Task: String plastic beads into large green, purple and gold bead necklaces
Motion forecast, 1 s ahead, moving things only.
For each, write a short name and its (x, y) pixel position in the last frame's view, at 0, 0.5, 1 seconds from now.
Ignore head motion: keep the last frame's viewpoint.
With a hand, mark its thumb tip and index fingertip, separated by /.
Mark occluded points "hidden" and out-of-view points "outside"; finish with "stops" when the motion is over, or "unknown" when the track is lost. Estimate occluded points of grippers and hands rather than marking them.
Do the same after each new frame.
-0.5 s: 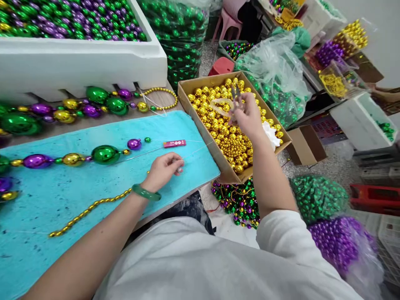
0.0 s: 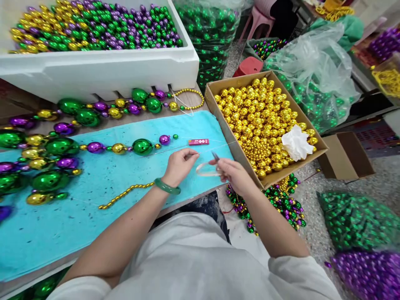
small scissors with pale handles: (211, 166) (202, 170) (205, 163)
right hand: (221, 157)/(213, 162) (204, 162)/(199, 170) (203, 164)/(203, 162)

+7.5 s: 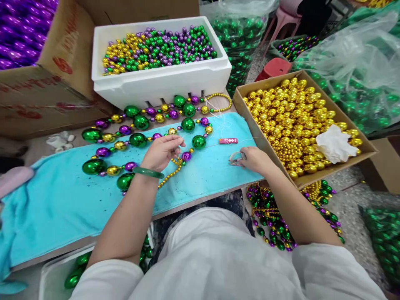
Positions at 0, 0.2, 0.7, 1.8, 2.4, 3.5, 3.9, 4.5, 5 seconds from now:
small scissors with pale handles: (238, 159) (238, 161) (222, 152) (199, 155) (198, 153) (199, 150) (238, 159) (238, 165) (238, 165)
left hand: (185, 141)/(182, 142) (181, 137)/(177, 138) (185, 142)/(183, 143) (184, 147)/(185, 148) (187, 149)/(186, 152) (188, 149)/(187, 151) (180, 147)/(180, 151) (170, 149)/(170, 155) (165, 147)/(167, 152)
right hand: (239, 160)/(241, 157) (240, 164)/(243, 164) (215, 156)/(213, 156) (193, 153)/(190, 159) (192, 151)/(190, 157) (193, 150)/(190, 156) (237, 158)/(239, 150) (213, 133)/(207, 131) (233, 134)/(230, 136)

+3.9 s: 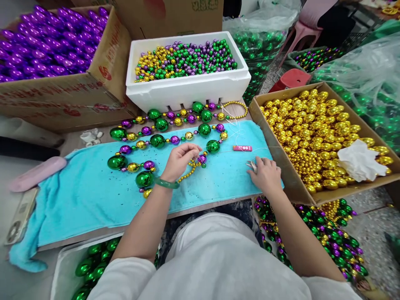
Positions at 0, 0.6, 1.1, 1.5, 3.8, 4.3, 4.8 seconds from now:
green, purple and gold bead necklace: (164, 150) (168, 149) (165, 149) (161, 152) hidden hidden (125, 166)
left hand: (199, 151)/(198, 154) (191, 152)/(191, 158) (187, 150)/(187, 154) (193, 149)/(194, 152) unknown
right hand: (251, 166)/(254, 158) (229, 139)/(222, 137) (249, 142)/(245, 143) (214, 154)/(210, 151) unknown

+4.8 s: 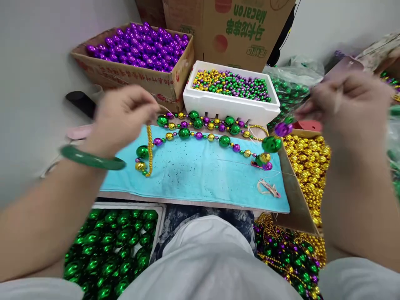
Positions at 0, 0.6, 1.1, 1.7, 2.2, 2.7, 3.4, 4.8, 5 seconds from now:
green, purple and gold bead necklace: (200, 140) (197, 155) (196, 153) (195, 154) (196, 152) (196, 152) (196, 153) hidden hidden
left hand: (165, 117)/(166, 118) (207, 154)/(203, 156) (208, 153)/(203, 157) (200, 155)/(200, 156) (200, 156)/(202, 154) (200, 150)/(198, 152) (203, 151)/(200, 154) unknown
right hand: (299, 101)/(298, 107) (205, 154)/(206, 157) (201, 146)/(199, 147) (202, 155)/(199, 157) (201, 155)/(204, 156) (199, 155)/(203, 157) (204, 157)/(201, 158) unknown

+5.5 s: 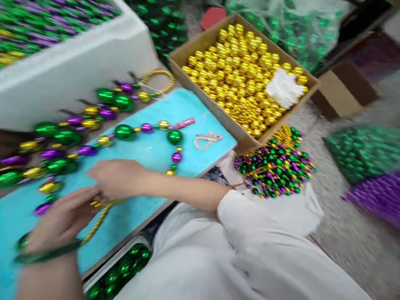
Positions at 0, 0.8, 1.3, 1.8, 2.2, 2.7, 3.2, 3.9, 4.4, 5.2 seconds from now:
green, purple and gold bead necklace: (105, 163) (72, 186) (83, 186) (90, 185) (94, 186) (97, 188) (95, 183) (91, 191) (99, 184) (93, 182)
left hand: (109, 182)/(109, 192) (74, 203)/(86, 202) (93, 186)/(104, 183) (107, 172)/(114, 174) (95, 175)/(104, 178) (108, 173)/(114, 178) (113, 176)/(119, 180) (116, 178)/(127, 180) (117, 172)/(122, 177) (125, 172)/(125, 176)
right hand: (92, 193)/(98, 188) (83, 188)/(79, 193) (95, 191)/(104, 185) (114, 155)/(127, 153) (110, 155)/(123, 153) (120, 156)/(129, 150) (122, 159)/(132, 151) (117, 155)/(134, 147) (119, 153)/(131, 145) (104, 155)/(119, 150)

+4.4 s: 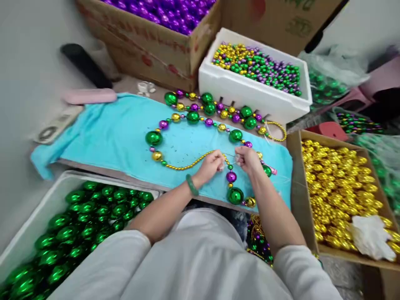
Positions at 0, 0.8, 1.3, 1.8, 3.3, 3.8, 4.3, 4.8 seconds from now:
left hand: (229, 159)/(224, 162) (225, 160)/(221, 161) (230, 169)/(225, 171) unknown
right hand: (235, 149)/(242, 151) (232, 143)/(237, 148) (230, 147)/(236, 152) (217, 167)/(215, 169) (229, 159)/(227, 156) (219, 168)/(224, 164) (227, 161)/(226, 160) (226, 166)/(223, 156)

